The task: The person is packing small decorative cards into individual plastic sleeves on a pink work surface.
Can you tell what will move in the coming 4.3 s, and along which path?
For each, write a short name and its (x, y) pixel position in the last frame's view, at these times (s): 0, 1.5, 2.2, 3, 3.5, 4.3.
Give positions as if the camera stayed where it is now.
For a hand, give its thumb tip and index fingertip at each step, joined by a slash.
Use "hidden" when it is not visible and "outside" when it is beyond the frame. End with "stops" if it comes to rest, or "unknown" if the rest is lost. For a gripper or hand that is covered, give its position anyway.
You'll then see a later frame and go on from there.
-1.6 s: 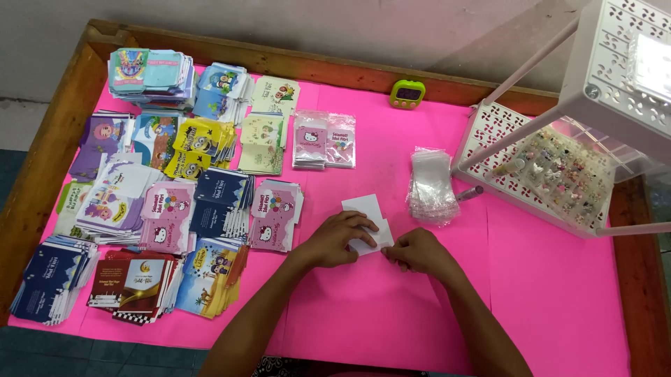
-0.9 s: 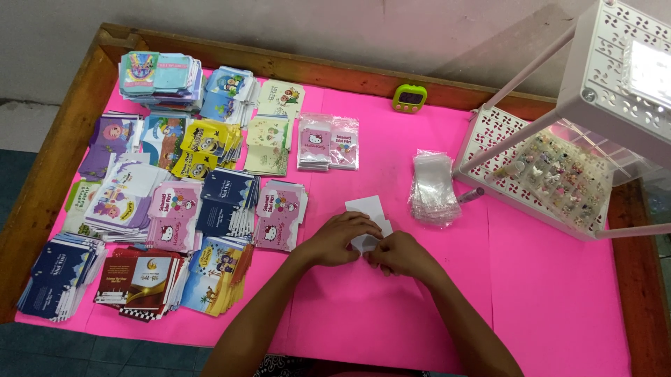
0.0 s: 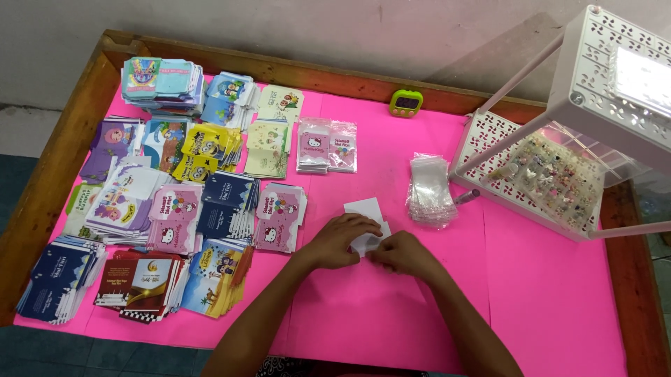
pink Hello Kitty card with white back: (367, 224) (367, 247) (356, 243) stops
left hand: (357, 256)/(380, 236) (368, 238)/(369, 223) (357, 244)/(366, 227) (361, 247)/(367, 227) (361, 246)/(363, 226) (362, 241)/(365, 233)
right hand: (370, 258)/(381, 266) (382, 244)/(381, 224) (383, 244)/(381, 226) (396, 247)/(384, 227) (392, 246)/(385, 227) (366, 223)/(378, 234)

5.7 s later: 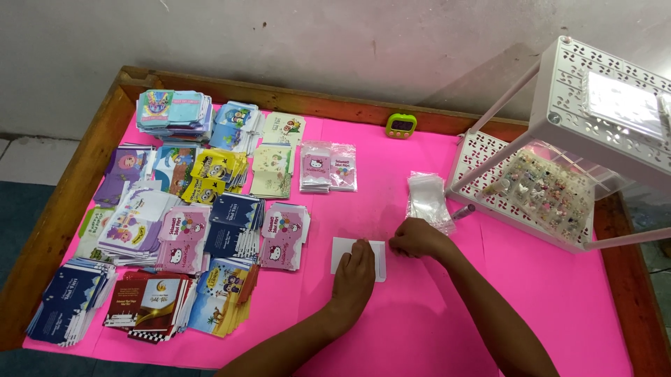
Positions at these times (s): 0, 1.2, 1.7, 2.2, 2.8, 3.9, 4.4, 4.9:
pink Hello Kitty card with white back: (358, 258) (388, 211) (385, 211) (385, 214) (387, 214) (384, 226) stops
left hand: (362, 262)/(364, 241) (380, 242)/(378, 233) (378, 235)/(372, 240) (382, 240)/(376, 239) (374, 239)/(368, 226) (377, 241)/(377, 239) stops
right hand: (395, 244)/(404, 256) (384, 241)/(389, 243) (378, 239)/(379, 246) (394, 228)/(394, 235) (437, 225)/(428, 228) (382, 234)/(383, 235) (378, 239)/(382, 240) (379, 240)/(383, 241)

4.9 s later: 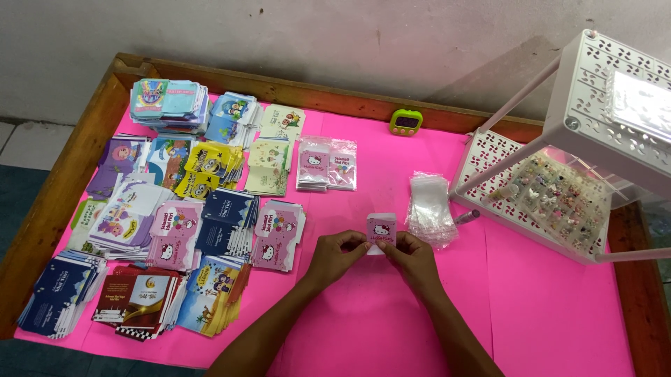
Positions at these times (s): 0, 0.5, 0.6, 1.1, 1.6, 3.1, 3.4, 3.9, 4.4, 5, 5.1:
pink Hello Kitty card with white back: (382, 232) (383, 238) (383, 238) (383, 240) (381, 238) (355, 217) (366, 223) (366, 222) (382, 240) (364, 261) (363, 263)
left hand: (367, 245)/(369, 242) (365, 248)/(368, 246) (365, 248)/(368, 245) (364, 250)/(367, 246) (362, 247)/(365, 243) (339, 229)/(340, 226) (350, 235)/(352, 232) (352, 235)/(353, 233) (368, 252)/(369, 251) (371, 247)/(367, 238) (369, 245)/(368, 242)
right hand: (374, 245)/(379, 245) (385, 239)/(386, 240) (386, 238)/(387, 241) (384, 233)/(384, 238) (380, 236)/(383, 240) (379, 261)/(380, 243) (384, 244)/(378, 239) (384, 246)/(378, 239) (394, 231)/(386, 234) (373, 250)/(363, 251) (373, 250)/(361, 253)

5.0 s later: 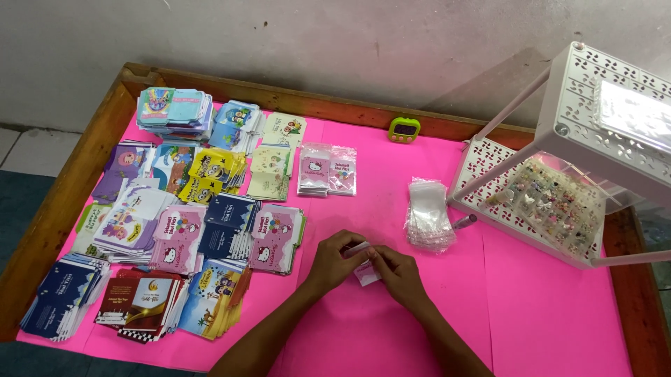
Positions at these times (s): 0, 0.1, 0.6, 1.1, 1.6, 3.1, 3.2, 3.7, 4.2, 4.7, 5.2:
pink Hello Kitty card with white back: (364, 265) (362, 266) (360, 270) (349, 259) (353, 260) (357, 219) (363, 223) (369, 248) (367, 257) (375, 264) (368, 243)
left hand: (371, 251)/(367, 242) (368, 248)/(367, 246) (367, 250)/(366, 252) (350, 234)/(349, 235) (359, 242)/(360, 238) (341, 225)/(337, 217) (345, 228)/(342, 220) (356, 238)/(358, 231) (358, 242)/(360, 240) (363, 243)/(364, 243) (350, 229)/(350, 231)
right hand: (372, 253)/(363, 255) (372, 254)/(361, 257) (370, 256)/(363, 264) (371, 262)/(365, 273) (364, 258)/(362, 257) (383, 251)/(381, 251) (388, 247)/(384, 241) (374, 247)/(372, 246) (372, 249)/(369, 248) (377, 246)/(372, 251) (381, 245)/(378, 251)

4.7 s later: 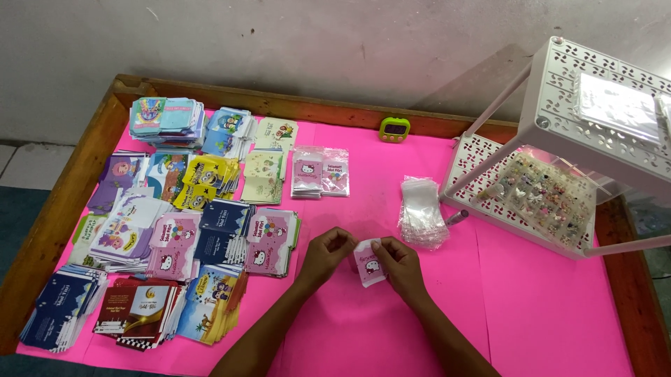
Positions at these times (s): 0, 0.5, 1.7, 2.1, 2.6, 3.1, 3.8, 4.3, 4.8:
pink Hello Kitty card with white back: (369, 263) (362, 242) (371, 253) (367, 250) (369, 253) (369, 245) (366, 250) (356, 238) (357, 234)
clear plastic sleeve: hidden hidden (376, 215) (350, 226) (352, 226) (354, 224) (360, 238) (353, 231) (361, 237)
left hand: (357, 242)/(358, 243) (343, 229)/(343, 231) (372, 261)/(368, 239) (337, 228)/(329, 211) (336, 225)/(331, 211) (332, 224)/(327, 210) (348, 235)/(345, 218) (342, 229)/(340, 214) (359, 241)/(356, 227)
right hand: (370, 244)/(366, 249) (375, 244)/(372, 249) (388, 236)/(387, 233) (376, 249)/(380, 232) (365, 260)/(375, 244) (377, 240)/(377, 238) (371, 247)/(371, 241) (371, 250)/(369, 248) (371, 246)/(372, 242)

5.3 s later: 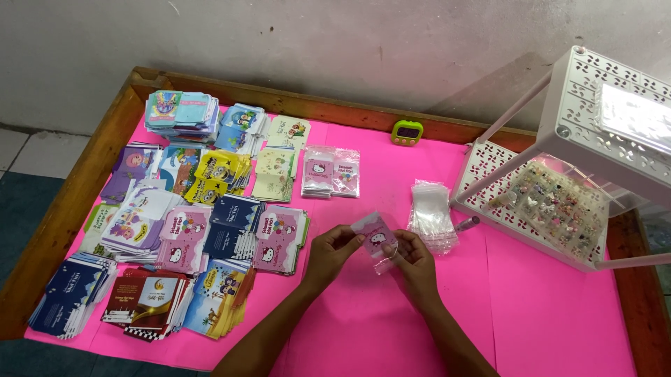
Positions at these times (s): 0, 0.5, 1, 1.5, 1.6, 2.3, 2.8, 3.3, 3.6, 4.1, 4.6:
pink Hello Kitty card with white back: (375, 236) (377, 235) (378, 236) (377, 235) (377, 234) (376, 236) (372, 243) (363, 224) (374, 240) (383, 244) (385, 241)
clear plastic sleeve: (380, 245) (383, 242) (384, 243) (381, 242) (381, 242) (381, 243) (377, 248) (370, 214) (380, 229) (386, 241) (390, 230)
left hand: (363, 237)/(364, 232) (369, 241)/(365, 237) (365, 239)/(366, 235) (359, 233)/(358, 229) (360, 233)/(358, 229) (357, 232)/(357, 225) (355, 243)/(357, 237) (366, 245)/(362, 237) (380, 254)/(371, 252) (383, 264)/(376, 258) (369, 249)/(369, 243)
right hand: (381, 249)/(389, 235) (385, 252)/(391, 237) (387, 248)/(390, 238) (386, 248)/(391, 238) (386, 248)/(391, 238) (384, 247)/(389, 240) (384, 251)/(387, 243) (386, 249)/(380, 237) (379, 256)/(376, 255) (399, 243)/(400, 254) (398, 243)/(396, 235)

